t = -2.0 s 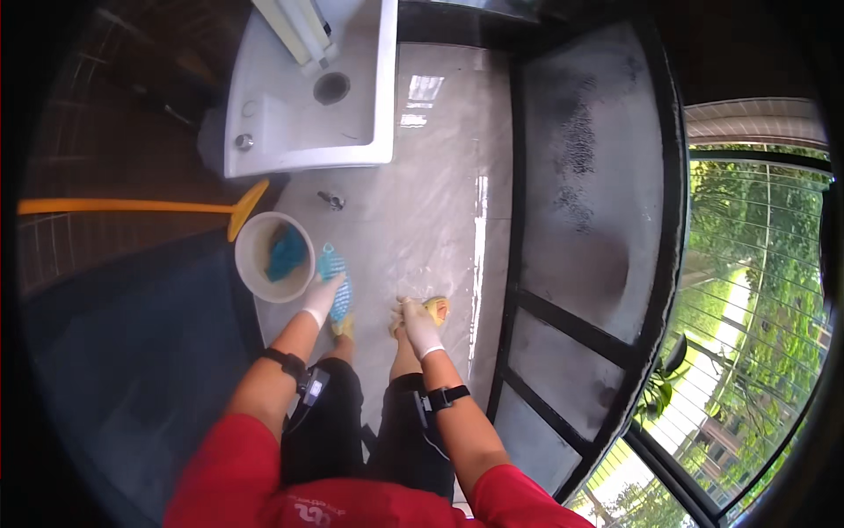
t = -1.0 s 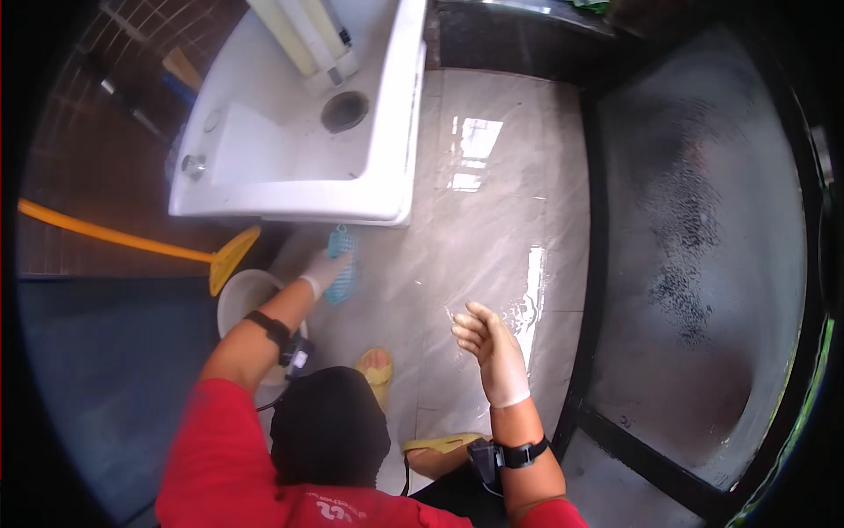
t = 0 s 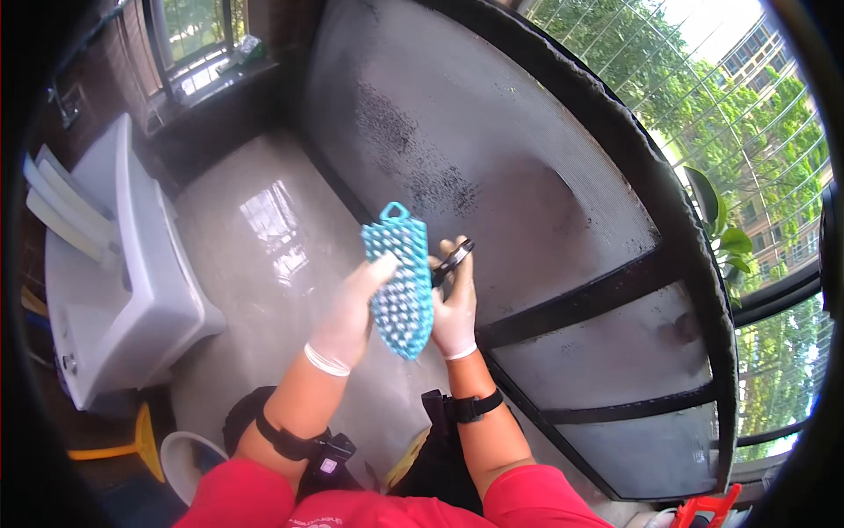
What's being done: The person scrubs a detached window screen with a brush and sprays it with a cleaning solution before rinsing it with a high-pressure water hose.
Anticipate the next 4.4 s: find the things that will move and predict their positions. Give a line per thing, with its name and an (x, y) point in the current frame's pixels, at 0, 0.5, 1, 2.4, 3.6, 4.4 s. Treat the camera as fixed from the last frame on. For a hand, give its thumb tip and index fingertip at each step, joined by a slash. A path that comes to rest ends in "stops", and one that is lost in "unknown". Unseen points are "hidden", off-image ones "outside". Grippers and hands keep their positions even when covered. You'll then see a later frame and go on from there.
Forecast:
blue scrub brush: (398, 284) (352, 263) (349, 256) (344, 258) (369, 249) (358, 236)
clear spray bottle with black trigger: (444, 268) (475, 299) (470, 291) (414, 318) (414, 328) (452, 321)
left hand: (388, 256)/(407, 249) (329, 234)/(344, 225) (323, 234)/(340, 225) (322, 234)/(335, 224) (341, 229)/(372, 226) (330, 216)/(349, 209)
right hand: (433, 266)/(456, 234) (520, 270)/(516, 247) (488, 273)/(486, 261) (418, 282)/(419, 278) (437, 273)/(436, 273) (491, 286)/(488, 289)

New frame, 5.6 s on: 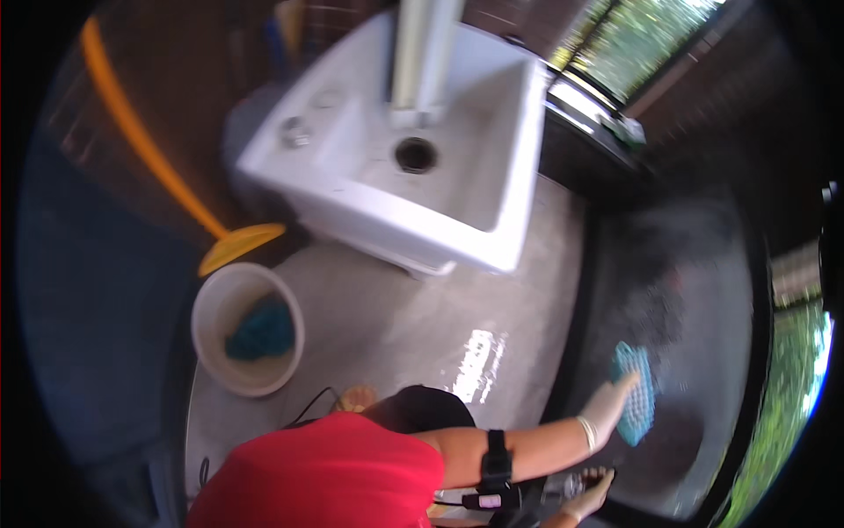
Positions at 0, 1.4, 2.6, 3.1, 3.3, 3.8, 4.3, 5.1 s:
blue scrub brush: (633, 393) (600, 369) (598, 368) (594, 361) (592, 365) (587, 364) (580, 346) (589, 365)
clear spray bottle with black trigger: (572, 484) outside outside outside outside outside outside outside
left hand: (637, 368)/(643, 377) (612, 354)/(612, 356) (610, 355)/(610, 356) (604, 352)/(604, 354) (604, 355)/(602, 356) (599, 358)/(596, 352) (585, 350)/(589, 334) (596, 363)/(598, 357)
right hand: (613, 466)/(603, 468) outside outside unknown

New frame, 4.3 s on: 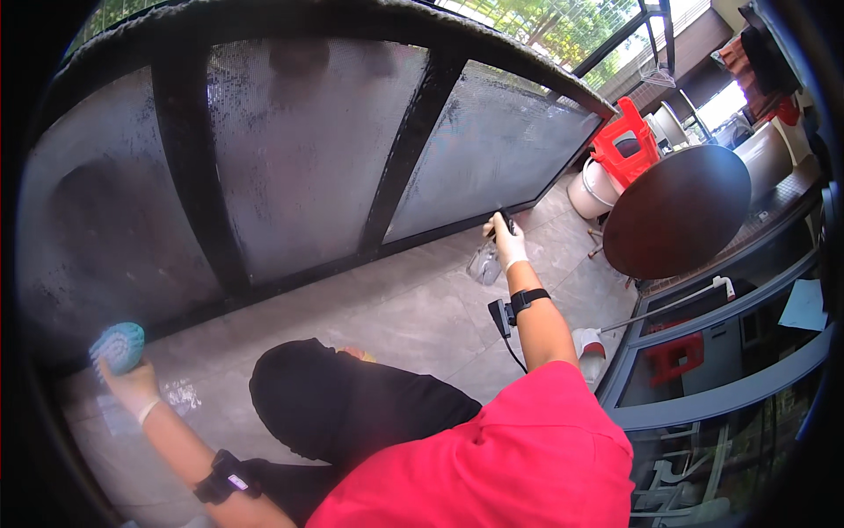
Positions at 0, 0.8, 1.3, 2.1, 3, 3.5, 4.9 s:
blue scrub brush: (119, 347) (120, 346) (126, 347) (135, 294) (299, 75) (272, 188) (323, 227)
clear spray bottle with black trigger: (489, 255) (438, 298) (415, 325) (417, 335) stops
left hand: (116, 346)/(107, 340) (112, 347)/(109, 337) (104, 347)/(108, 331) (114, 294)/(124, 275) (219, 281)/(209, 269) (199, 301)/(188, 290) (224, 313)/(212, 302)
right hand: (495, 210)/(490, 218) (438, 260)/(435, 266) (419, 297)/(422, 298) (404, 301)/(409, 301) (284, 115)/(315, 51) (289, 197)/(276, 173) (334, 231)/(330, 212)

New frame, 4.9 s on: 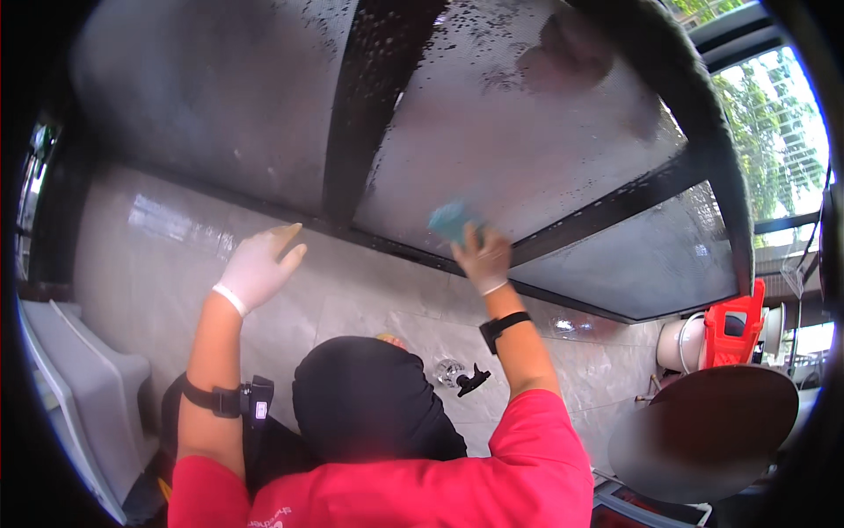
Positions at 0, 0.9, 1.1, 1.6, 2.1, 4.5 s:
blue scrub brush: (455, 224) (598, 212) (644, 216) (664, 214) (662, 248) (365, 226)
right hand: (462, 234)/(472, 217) (555, 249)/(595, 227) (619, 214)/(658, 233) (639, 213)/(670, 234) (652, 244)/(670, 253) (396, 226)/(389, 186)

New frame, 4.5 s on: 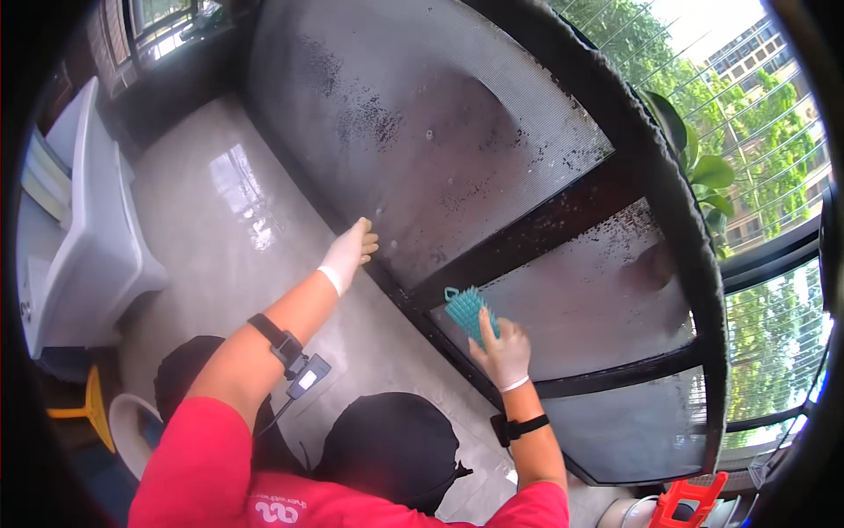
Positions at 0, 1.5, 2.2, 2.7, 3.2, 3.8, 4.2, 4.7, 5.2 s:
blue scrub brush: (471, 314) (360, 45) outside (270, 132) (307, 208) (408, 407) (296, 401) stops
left hand: (364, 216)/(370, 222) (76, 223)/(71, 187) (69, 255)/(70, 225) (67, 266)/(67, 244) (77, 232)/(76, 203) (91, 253)/(87, 240) (76, 258)/(70, 240) unknown
right hand: (489, 325)/(507, 296) (398, 94)/(408, 51) (292, 15)/outside (309, 154)/(296, 146) (343, 215)/(335, 238) (401, 398)/(422, 406) (319, 312)/(323, 331) (47, 146)/(52, 178) unknown

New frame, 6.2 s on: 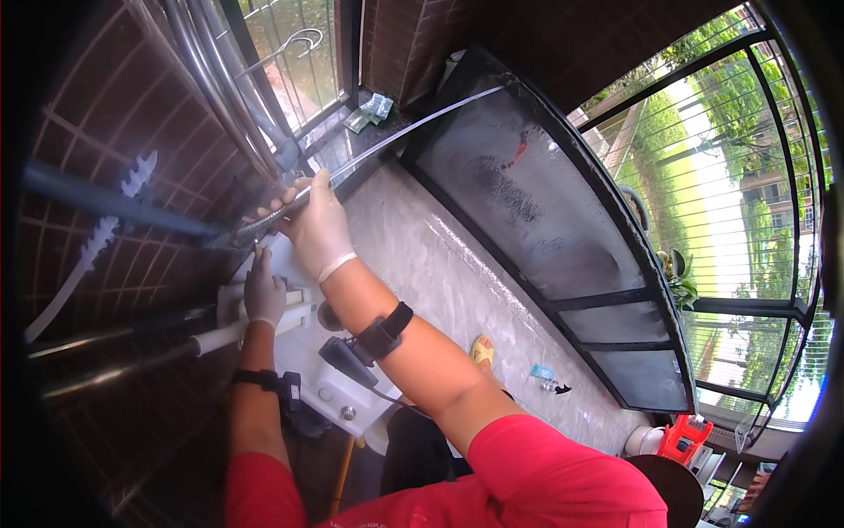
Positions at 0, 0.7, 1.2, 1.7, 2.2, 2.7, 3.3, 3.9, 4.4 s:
flexible metal faucet hose: (273, 216) (272, 236) (274, 236) (266, 240) (266, 243) (263, 248) (261, 268) (257, 275) (255, 276)
right hand: (328, 164)/(299, 178) (330, 191)/(307, 203) (323, 189)/(305, 204) (319, 190)/(301, 206) (317, 196)/(301, 212) (316, 201)/(299, 216) (316, 238)/(299, 249) (314, 234)/(292, 244) (320, 239)/(297, 247)

